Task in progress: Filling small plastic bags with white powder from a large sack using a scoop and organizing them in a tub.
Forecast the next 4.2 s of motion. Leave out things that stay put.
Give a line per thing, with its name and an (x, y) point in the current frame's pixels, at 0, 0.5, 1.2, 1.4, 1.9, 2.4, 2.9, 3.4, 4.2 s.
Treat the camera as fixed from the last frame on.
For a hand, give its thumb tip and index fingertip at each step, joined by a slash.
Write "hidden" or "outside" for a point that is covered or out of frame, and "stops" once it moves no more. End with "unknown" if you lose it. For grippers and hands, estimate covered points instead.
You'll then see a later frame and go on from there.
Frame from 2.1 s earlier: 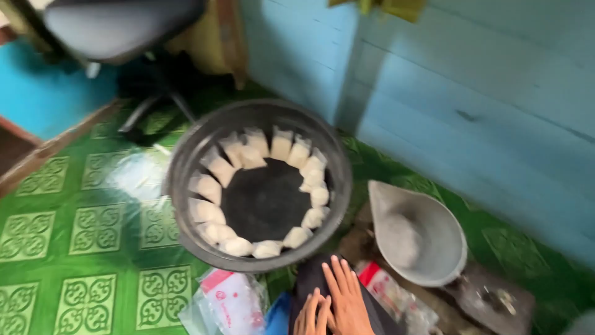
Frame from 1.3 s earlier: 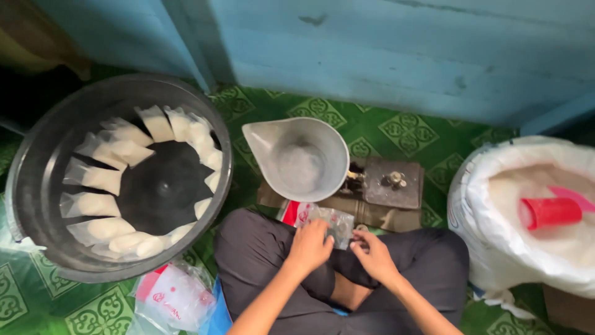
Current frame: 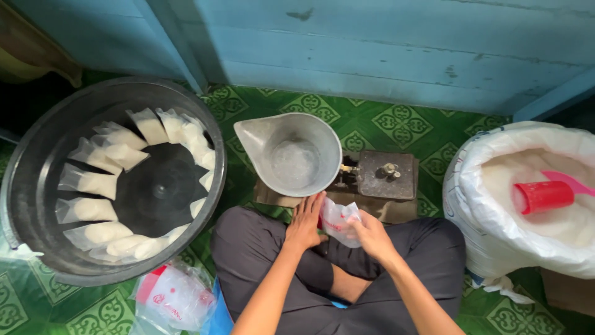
clear packet of plastic bags with red label: (337, 221) (350, 236) (351, 242) (351, 242) (335, 228) (334, 220) (321, 220) stops
small clear plastic bag: hidden hidden hidden hidden (360, 229) (398, 207) (404, 217) (422, 219) (470, 194)
left hand: (324, 242)/(323, 193) (344, 252)/(347, 214) (349, 254)/(357, 212) (347, 253)/(356, 213) (327, 242)/(331, 201) (320, 238)/(334, 205) (374, 225)/(373, 216) (421, 219)/(400, 196) (474, 218)/(481, 222)
right hand: (342, 221)/(340, 222) (366, 236)/(369, 256) (344, 243)/(352, 256) (343, 243)/(341, 252) (378, 237)/(372, 235) (428, 213)/(431, 204) (436, 218)/(438, 213) (448, 226)/(444, 216) (508, 216)/(502, 219)

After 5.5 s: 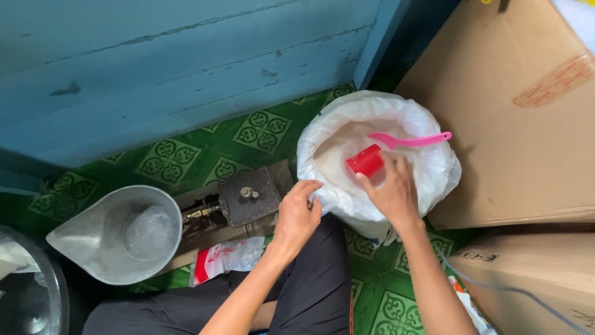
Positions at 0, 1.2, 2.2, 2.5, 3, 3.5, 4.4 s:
small clear plastic bag: (322, 195) (321, 179) (343, 165) (347, 164) (351, 159) (350, 155) (343, 156)
red plastic cup: (365, 162) (364, 153) (379, 154) (378, 155) (383, 145) (383, 137) (405, 144)
left hand: (314, 199)/(323, 186) (321, 187)/(318, 168) (347, 175)/(342, 151) (355, 175)/(350, 151) (361, 169)/(355, 146) (361, 156)/(360, 141) (342, 171)/(337, 144)
right hand: (360, 175)/(380, 155) (350, 161)/(369, 144) (373, 155)/(400, 149) (366, 158)/(401, 147) (361, 156)/(406, 136) (360, 152)/(408, 123) (399, 143)/(428, 143)

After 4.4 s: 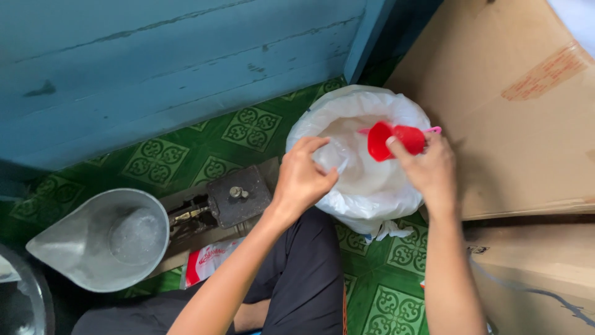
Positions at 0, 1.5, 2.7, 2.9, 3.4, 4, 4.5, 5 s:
small clear plastic bag: (333, 156) (339, 158) (333, 156) (330, 155) (314, 159) (324, 161) (332, 164) (334, 160)
red plastic cup: (396, 141) (390, 147) (363, 141) (360, 139) (343, 141) (363, 148) (385, 157) (374, 159)
left hand: (332, 172)/(326, 144) (337, 168)/(332, 146) (343, 166)/(335, 141) (343, 169)/(336, 143) (331, 168)/(327, 149) (324, 174)/(320, 149) stops
right hand: (389, 142)/(419, 141) (387, 142)/(407, 147) (338, 145)/(386, 133) (336, 147)/(384, 131) (322, 158)/(367, 130) (350, 142)/(381, 148) (370, 168)/(403, 152) (362, 157)/(384, 166)

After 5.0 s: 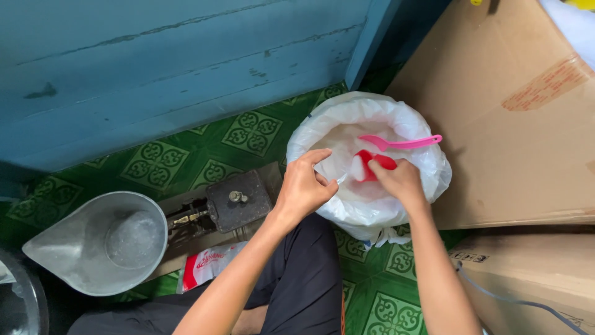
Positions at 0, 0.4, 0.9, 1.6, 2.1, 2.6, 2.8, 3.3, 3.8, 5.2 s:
small clear plastic bag: (335, 167) (336, 167) (331, 165) (321, 165) (317, 166) (328, 168) (330, 167) (334, 165) (333, 168) (229, 196)
red plastic cup: (375, 167) (382, 156) (371, 152) (356, 149) (351, 148) (383, 152) (392, 161) (366, 176) hidden (379, 174)
left hand: (330, 182)/(325, 156) (333, 182)/(328, 156) (340, 177)/(331, 150) (337, 179)/(334, 152) (334, 177)/(331, 153) (327, 181)/(324, 154) (327, 181)/(325, 153) (329, 179)/(328, 153) (328, 167)/(326, 168) (209, 197)/(223, 170)
right hand: (363, 165)/(385, 173) (387, 151)/(397, 157) (356, 152)/(394, 144) (329, 164)/(377, 139) (322, 165)/(373, 136) (375, 145)/(402, 150) (380, 161)/(412, 158) (356, 157)/(376, 155) (342, 167)/(344, 175) (253, 178)/(255, 180)

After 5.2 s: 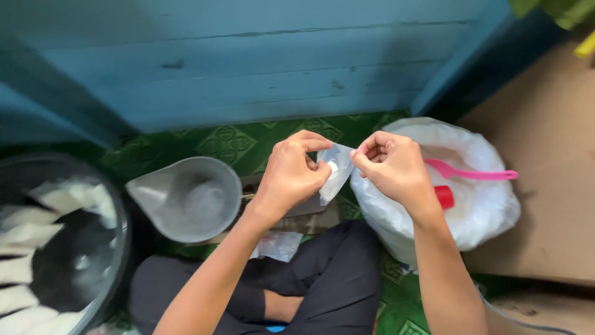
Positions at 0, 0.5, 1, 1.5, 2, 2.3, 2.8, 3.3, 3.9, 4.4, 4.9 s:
small clear plastic bag: (334, 170) (222, 192) (213, 197) (214, 196) (212, 203) (219, 202) (219, 203) (201, 196) (205, 198) (212, 199) (223, 191)
left hand: (320, 166)/(333, 149) (208, 190)/(221, 171) (201, 202)/(211, 185) (207, 204)/(214, 185) (198, 215)/(199, 199) (210, 217)/(209, 199) (209, 219)/(208, 201) (211, 214)/(185, 181) (208, 212)/(196, 194) (216, 205)/(203, 187) (214, 202)/(205, 179)
right hand: (359, 160)/(359, 162) (242, 180)/(245, 183) (229, 192)/(233, 195) (233, 195)/(241, 196) (221, 202)/(223, 184) (233, 191)/(231, 181) (226, 193)/(225, 191) (196, 182)/(195, 181) (205, 183)/(201, 182) (220, 189)/(214, 188) (235, 186)/(232, 178)

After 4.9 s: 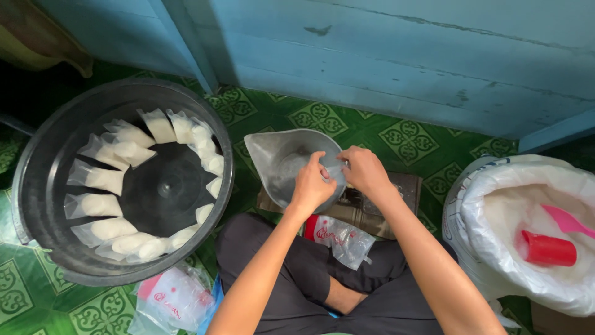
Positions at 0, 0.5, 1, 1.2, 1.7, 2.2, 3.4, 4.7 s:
small clear plastic bag: (334, 171) (338, 176) (339, 175) (339, 177) (338, 181) (335, 180) (333, 177) (353, 187)
left hand: (330, 181)/(323, 155) (332, 180)/(325, 154) (336, 178)/(330, 151) (337, 177)/(335, 151) (331, 166)/(334, 149) (335, 176)/(323, 148) (333, 188)/(321, 159) (359, 185)/(361, 178)
right hand: (343, 170)/(341, 161) (350, 169)/(344, 170) (355, 178)/(357, 166) (349, 195)/(347, 180) (347, 201)/(346, 199) (346, 187)/(349, 179) (343, 172)/(342, 165) (430, 211)/(434, 202)

